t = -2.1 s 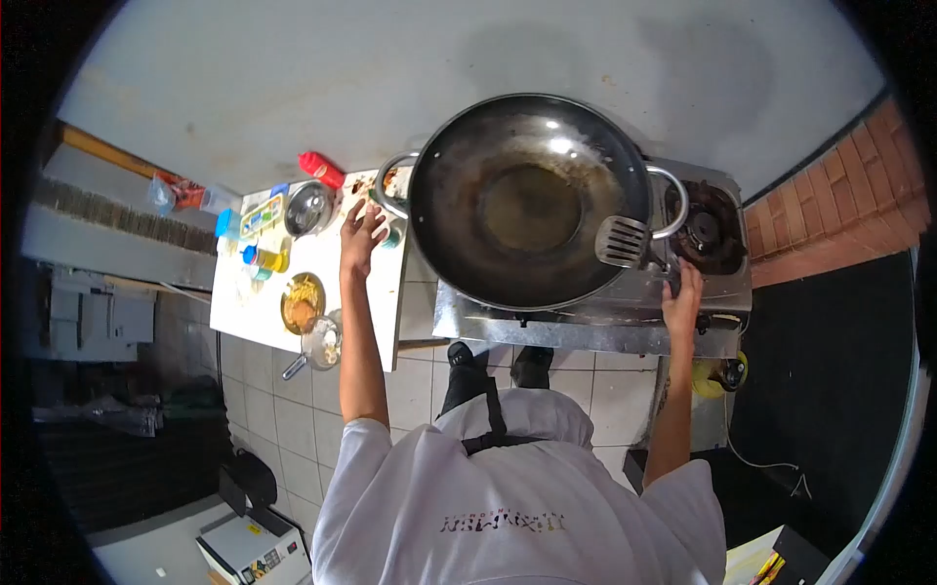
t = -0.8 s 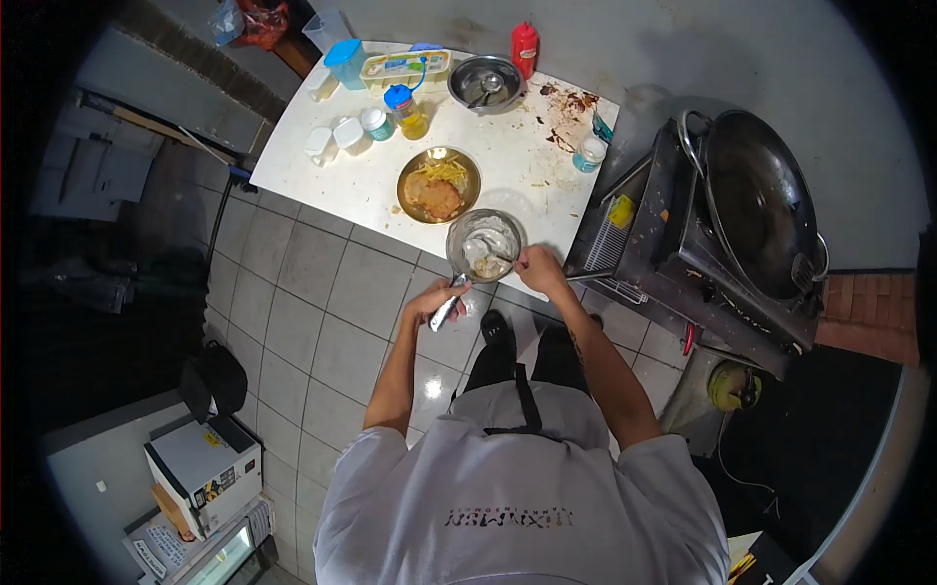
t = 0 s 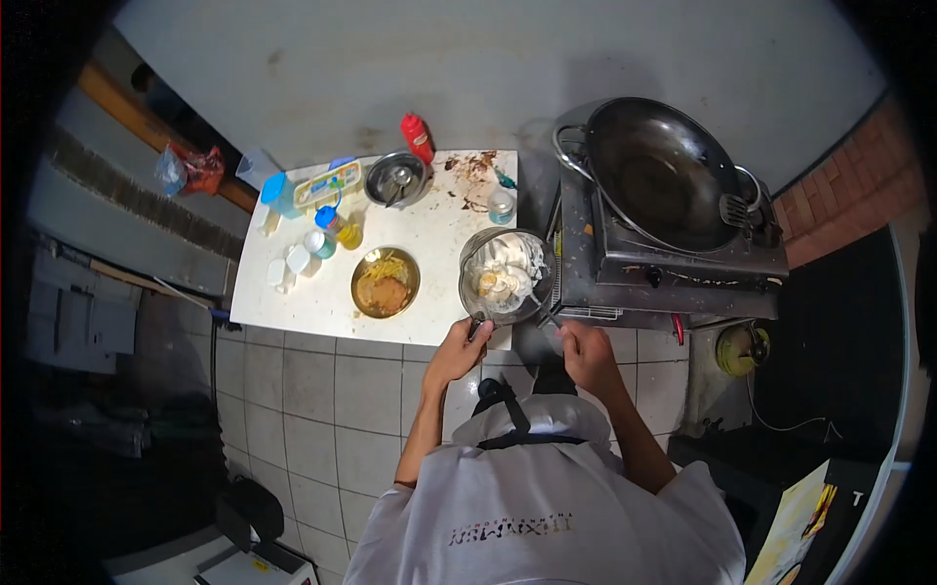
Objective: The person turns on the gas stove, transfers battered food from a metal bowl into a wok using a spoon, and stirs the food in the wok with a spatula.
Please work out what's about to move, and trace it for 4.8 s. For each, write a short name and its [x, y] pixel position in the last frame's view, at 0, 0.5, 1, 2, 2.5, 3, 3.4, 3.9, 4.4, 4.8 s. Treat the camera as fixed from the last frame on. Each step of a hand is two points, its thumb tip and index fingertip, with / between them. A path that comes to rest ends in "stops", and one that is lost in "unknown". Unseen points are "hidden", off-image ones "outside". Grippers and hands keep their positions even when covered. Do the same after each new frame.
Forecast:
metal saucepan bowl with handle: [504, 273] [535, 252] [540, 218] [561, 250] [577, 310] [562, 367] [557, 401] [562, 403] stops
long metal spoon: [539, 304] [585, 269] [586, 221] [578, 282] [608, 347] [597, 375] [595, 405] [600, 407] stops
battered food pieces: [504, 284] [527, 252] [530, 223] [545, 266] [571, 320] [562, 374] [555, 408] [559, 410] stops
left hand: [492, 321]/[485, 339] [524, 302]/[513, 321] [539, 274]/[528, 287] [544, 298]/[528, 302] [569, 342]/[561, 367] [573, 397]/[579, 424] [566, 432]/[571, 449] [568, 432]/[571, 445] stops
right hand: [565, 331]/[563, 324] [620, 305]/[618, 288] [627, 277]/[624, 237] [609, 308]/[603, 301] [672, 355]/[663, 346] [656, 278]/[659, 281] [657, 281]/[658, 278] [657, 279]/[655, 275] [653, 275]/[655, 272] [646, 277]/[655, 276]

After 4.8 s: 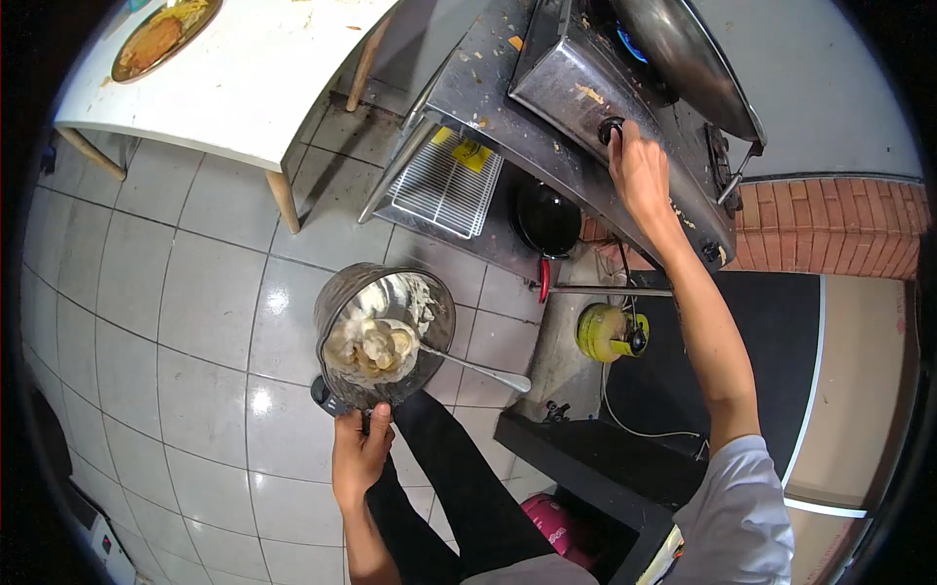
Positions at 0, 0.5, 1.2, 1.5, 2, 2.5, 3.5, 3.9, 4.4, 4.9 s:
metal saucepan bowl with handle: [384, 333] [388, 338] [401, 323] [441, 325] [796, 233] [815, 48] outside outside outside hidden
long metal spoon: [460, 361] [460, 364] [501, 370] [558, 387] [783, 347] [864, 127] [802, 13] outside outside [804, 32]
battered food pieces: [375, 347] [380, 350] [395, 347] [429, 361] [791, 276] [814, 23] outside outside hidden outside
left hand: [386, 401]/[383, 432] [388, 403]/[384, 431] [398, 419]/[399, 446] [428, 468]/[421, 495] [746, 535]/outside [865, 116]/[844, 151] unknown
right hand: [613, 134]/[625, 140] [606, 126]/[620, 137] [606, 148]/[622, 139] [655, 297]/[638, 319] [862, 442]/[864, 424] [870, 175]/[865, 181] [823, 46]/[816, 48] [809, 26]/[805, 31] [812, 33]/[806, 36] [833, 80]/[828, 84]

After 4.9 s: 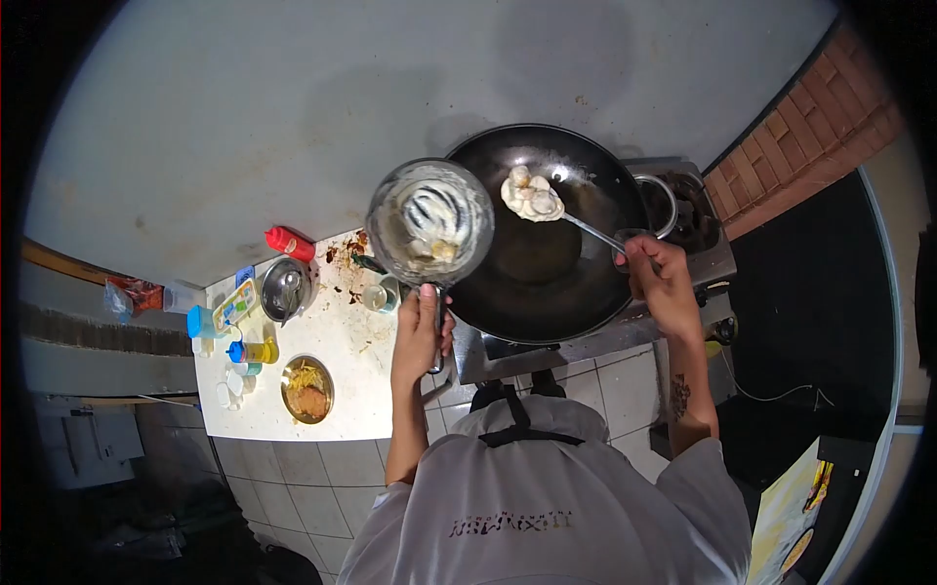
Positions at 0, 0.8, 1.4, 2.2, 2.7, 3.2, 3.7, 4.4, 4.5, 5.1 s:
metal saucepan bowl with handle: [429, 222] [381, 227] [387, 228] [400, 226] [427, 219] [421, 220] stops
long metal spoon: [575, 221] [550, 230] [551, 241] [556, 244] [570, 251] [566, 239] [547, 235] [554, 241] stops
battered food pieces: [530, 196] [525, 228] [525, 237] stops
left hand: [427, 283]/[447, 304] [386, 291]/[415, 307] [390, 292]/[418, 309] [401, 291]/[425, 309] [426, 280]/[440, 301] [422, 282]/[437, 303] [418, 281]/[433, 303] unknown
right hand: [628, 247]/[621, 265] [582, 251]/[576, 238] [580, 263]/[580, 256] [585, 248]/[583, 256] [599, 255]/[601, 263] [585, 248]/[590, 253] [568, 244]/[573, 247] [573, 244]/[579, 247] [572, 248]/[578, 251] [568, 248]/[573, 253]

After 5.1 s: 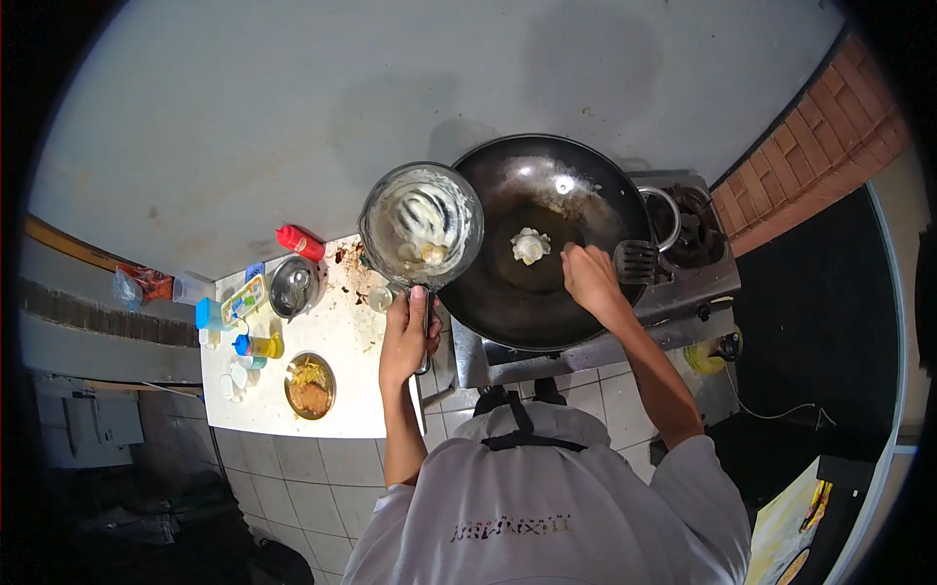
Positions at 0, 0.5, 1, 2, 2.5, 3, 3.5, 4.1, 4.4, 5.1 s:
metal saucepan bowl with handle: [420, 225] [470, 227] [489, 217] [426, 201] [414, 210] [420, 209] [422, 207] [437, 209] [443, 209] [447, 208]
long metal spoon: [552, 252] [523, 240] [513, 261] [567, 244] [554, 250] [557, 250] [560, 259] [566, 241] stops
left hand: [418, 285]/[433, 305] [456, 286]/[455, 306] [481, 279]/[468, 296] [433, 260]/[440, 282] [422, 272]/[432, 292] [427, 272]/[435, 294] [428, 271]/[438, 292] [437, 269]/[442, 292] stops
right hand: [568, 257]/[573, 262] [571, 272]/[573, 268] [545, 290]/[546, 295] [595, 260]/[593, 266] [586, 284]/[582, 272] [589, 280]/[586, 267] [585, 268]/[589, 273] [590, 264]/[593, 266] stops

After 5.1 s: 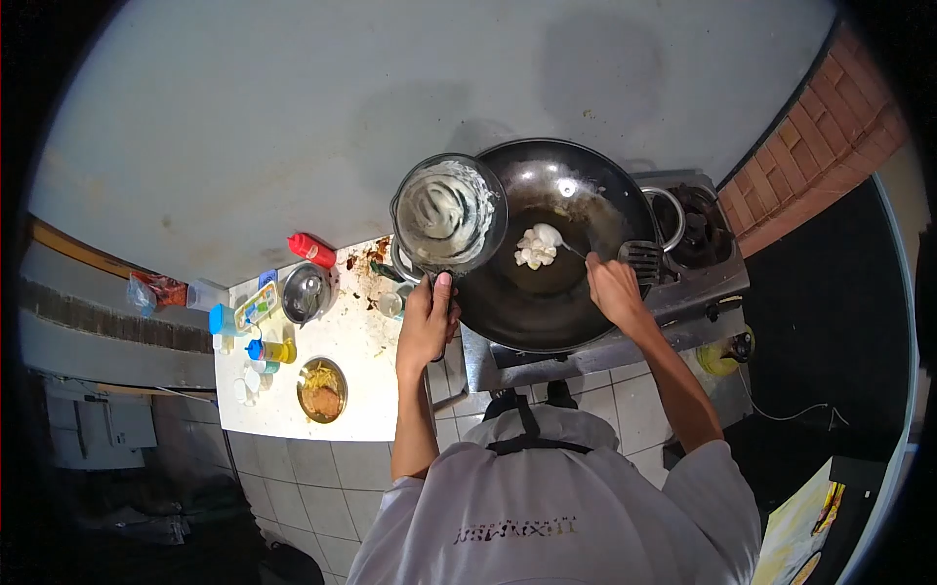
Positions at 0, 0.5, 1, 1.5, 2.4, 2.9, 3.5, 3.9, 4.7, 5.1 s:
metal saucepan bowl with handle: [449, 214] [453, 215] [454, 217] [452, 220] [501, 225] [506, 223] [497, 221] [508, 214] [515, 233] [520, 231]
long metal spoon: [567, 247] [568, 252] [566, 254] [579, 243] [539, 246] [521, 272] [565, 210] [546, 246] [540, 271] [526, 274]
left hand: [446, 273]/[452, 295] [449, 275]/[452, 297] [448, 276]/[452, 299] [446, 277]/[449, 301] [493, 293]/[473, 295] [499, 293]/[477, 300] [487, 290]/[465, 304] [501, 285]/[481, 298] [509, 296]/[485, 306] [516, 295]/[501, 312]
right hand: [595, 270]/[597, 267] [600, 281]/[599, 271] [601, 282]/[597, 268] [609, 268]/[613, 271] [582, 307]/[572, 268] [564, 310]/[561, 293] [604, 270]/[603, 234] [575, 283]/[575, 243] [576, 294]/[571, 297] [554, 294]/[544, 306]

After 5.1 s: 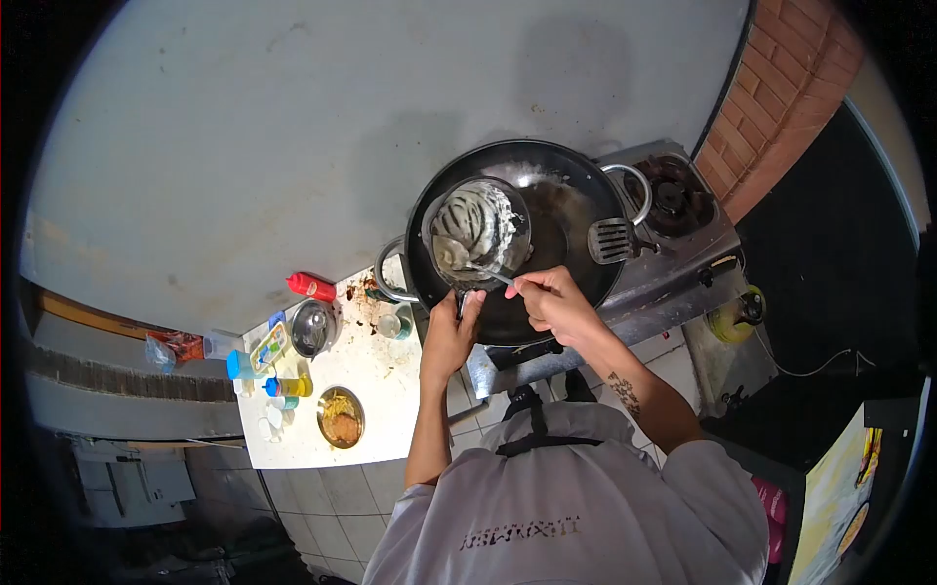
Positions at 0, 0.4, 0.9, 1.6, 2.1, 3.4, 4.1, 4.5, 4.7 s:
metal saucepan bowl with handle: [476, 233] [414, 240] [374, 253] [369, 255] [375, 251] [395, 241] stops
long metal spoon: [486, 271] [514, 239] [528, 241] [521, 244] [524, 248] [534, 245] stops
left hand: [481, 292]/[473, 312] [430, 297]/[431, 316] [391, 311]/[405, 330] [389, 313]/[400, 333] [393, 310]/[404, 329] [409, 299]/[419, 318] stops
right hand: [517, 285]/[510, 298] [562, 255]/[551, 271] [554, 259]/[556, 254] [551, 264]/[552, 259] [554, 265]/[557, 261] [565, 261]/[566, 256] stops

